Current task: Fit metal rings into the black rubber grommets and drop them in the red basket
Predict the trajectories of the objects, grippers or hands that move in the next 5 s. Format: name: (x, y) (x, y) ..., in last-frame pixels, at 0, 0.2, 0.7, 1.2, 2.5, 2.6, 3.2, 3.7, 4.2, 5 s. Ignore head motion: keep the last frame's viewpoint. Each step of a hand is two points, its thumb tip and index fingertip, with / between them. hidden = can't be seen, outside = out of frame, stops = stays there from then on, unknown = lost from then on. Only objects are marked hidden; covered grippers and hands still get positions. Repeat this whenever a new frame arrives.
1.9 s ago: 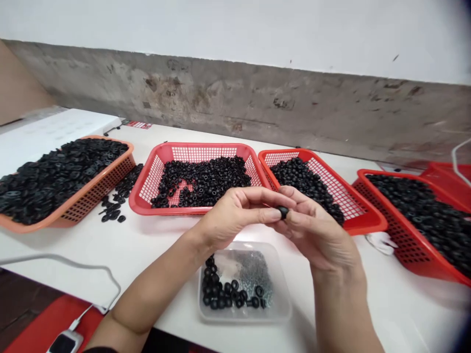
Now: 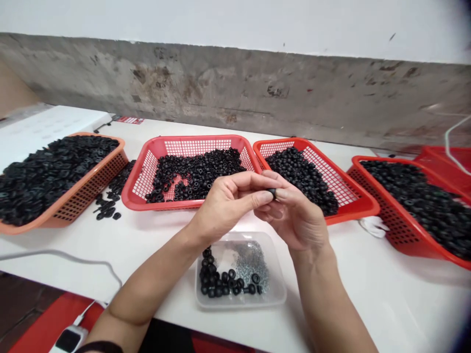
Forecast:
black rubber grommet: (272, 194) (277, 201) (247, 176) (258, 180) (266, 179) (266, 179) (266, 179) (266, 182) (237, 165) hidden
black rubber grommet: hidden hidden (206, 254) (206, 254) (206, 254) (206, 254) (206, 254) (206, 254) (206, 254) (245, 225)
left hand: (284, 195)/(285, 188) (285, 198)/(283, 193) (249, 176)/(248, 171) (262, 177)/(261, 169) (266, 179)/(279, 172) (264, 177)/(277, 170) (265, 178)/(273, 172) (267, 182)/(272, 173) (238, 164)/(244, 158) (240, 157)/(244, 156)
right hand: (276, 191)/(266, 175) (275, 194)/(266, 177) (276, 178)/(271, 178) (260, 187)/(256, 175) (266, 184)/(266, 182) (266, 183)/(264, 179) (268, 184)/(269, 183) (268, 185)/(265, 184) (249, 211)/(246, 212) (217, 251)/(213, 254)

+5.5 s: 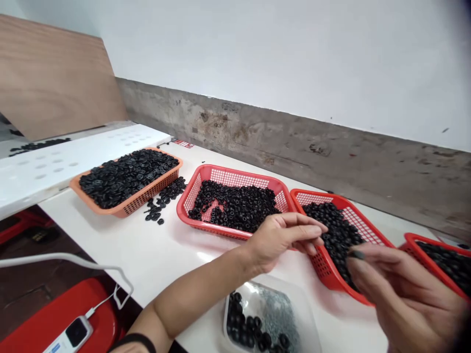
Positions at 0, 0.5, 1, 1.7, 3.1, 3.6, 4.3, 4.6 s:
black rubber grommet: hidden (326, 249) (322, 244) (317, 239) (315, 234) (319, 236) stops
black rubber grommet: (356, 255) (337, 245) (336, 249) (334, 244) (319, 235) (322, 236) stops
left hand: (330, 231)/(328, 232) (343, 245)/(335, 248) (347, 251)/(332, 253) (325, 240)/(323, 223) (330, 233)/(324, 236) (334, 236)/(323, 241) (330, 238)/(329, 243) (329, 237)/(324, 244)
right hand: (343, 259)/(349, 248) (338, 256)/(332, 241) (338, 257)/(327, 243) (338, 240)/(324, 230) (312, 242)/(313, 224) (308, 242)/(312, 222) (314, 241)/(314, 227) (311, 247)/(312, 226)

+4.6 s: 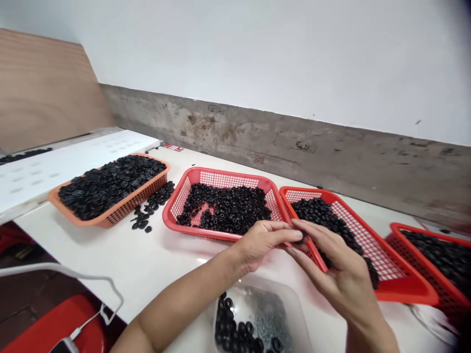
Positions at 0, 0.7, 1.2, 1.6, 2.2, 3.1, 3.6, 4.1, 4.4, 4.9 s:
black rubber grommet: (301, 237) (304, 236) (296, 235) (301, 236) (298, 239) (388, 238) hidden hidden hidden hidden
black rubber grommet: (303, 236) (306, 236) (298, 236) (303, 235) (300, 239) (390, 234) hidden hidden hidden hidden
left hand: (308, 235)/(307, 242) (309, 233)/(310, 241) (303, 231)/(307, 236) (307, 235)/(308, 240) (309, 237)/(308, 244) (286, 213)/(286, 211) (279, 208)/(281, 206) (271, 199)/(274, 198) (272, 199)/(274, 198) (278, 204)/(280, 204)
right hand: (294, 246)/(294, 224) (297, 243)/(297, 223) (292, 235)/(291, 222) (297, 235)/(295, 225) (293, 240)/(290, 226) (364, 230)/(380, 219) (362, 230)/(357, 227) (247, 288)/(237, 291) (246, 288)/(235, 288) (239, 291)/(236, 293)

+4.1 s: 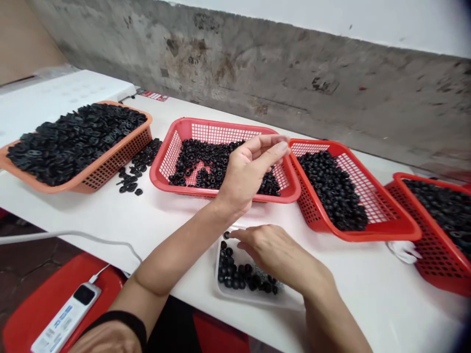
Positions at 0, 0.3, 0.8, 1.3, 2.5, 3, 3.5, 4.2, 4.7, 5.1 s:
black rubber grommet: (227, 234) (227, 234) (232, 240) (334, 196) (311, 169) (316, 182) (320, 194) (320, 186) (320, 186) (314, 183)
small metal ring: hidden hidden hidden hidden hidden hidden (330, 196) (320, 189) (314, 181) (309, 174)
left hand: (287, 145)/(291, 142) (291, 141)/(296, 140) (303, 146)/(308, 146) (348, 202)/(356, 203) (324, 174)/(344, 167) (318, 172)/(333, 166) (324, 199)/(338, 182) (334, 188)/(317, 185) (333, 186)/(321, 185) (327, 183)/(316, 181)
right hand: (248, 240)/(238, 242) (246, 239)/(234, 240) (239, 242)/(236, 244) (351, 189)/(337, 232) (251, 245)/(254, 249) (251, 257)/(246, 255) (341, 194)/(333, 199) (322, 192)/(317, 188) (330, 200)/(320, 174) (329, 197)/(321, 177)

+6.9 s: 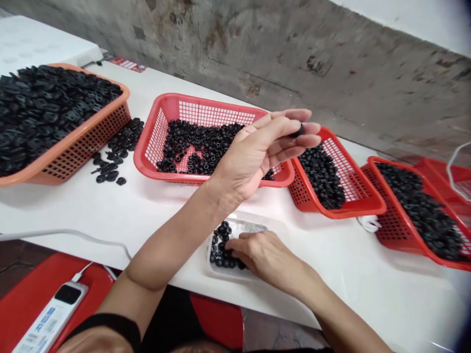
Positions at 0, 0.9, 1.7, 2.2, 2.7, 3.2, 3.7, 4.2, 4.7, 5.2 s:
black rubber grommet: (296, 131) (312, 130) (319, 167) (322, 162) (313, 162) (319, 165) (315, 164) (321, 166) stops
black rubber grommet: (229, 252) (332, 169) (412, 155) (420, 149) (409, 149) (393, 153) (383, 154) (391, 156) (399, 158) (408, 153)
left hand: (297, 124)/(308, 116) (309, 131)/(316, 125) (336, 162)/(319, 157) (335, 161)/(320, 158) (325, 161)/(311, 157) (330, 166)/(312, 161) (322, 163)/(308, 158) (339, 165)/(328, 169) (334, 168)/(328, 174) (328, 166)/(324, 172)

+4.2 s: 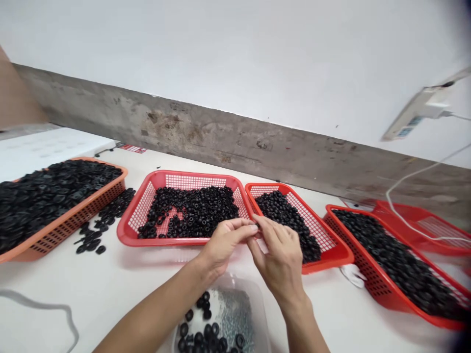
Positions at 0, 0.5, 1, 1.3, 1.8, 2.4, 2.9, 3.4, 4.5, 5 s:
black rubber grommet: (257, 227) (260, 229) (259, 228) (260, 228) (257, 228) (261, 232) (263, 234) (266, 241) (262, 234) (259, 231)
black rubber grommet: (260, 227) (263, 229) (261, 227) (262, 228) (259, 229) (263, 233) (265, 235) (268, 241) (263, 234) (261, 231)
left hand: (262, 228)/(262, 230) (262, 229)/(265, 234) (259, 228)/(261, 232) (261, 230)/(263, 233) (258, 228)/(260, 233) (262, 232)/(268, 240) (265, 235)/(270, 243) (270, 243)/(273, 244) (262, 235)/(266, 238) (259, 232)/(263, 234)
right hand: (252, 233)/(252, 217) (255, 230)/(257, 219) (264, 234)/(261, 215) (264, 230)/(258, 225) (253, 232)/(252, 220) (255, 232)/(255, 224) (254, 238)/(254, 226) (259, 242)/(256, 228) (252, 236)/(253, 218) (252, 233)/(252, 220)

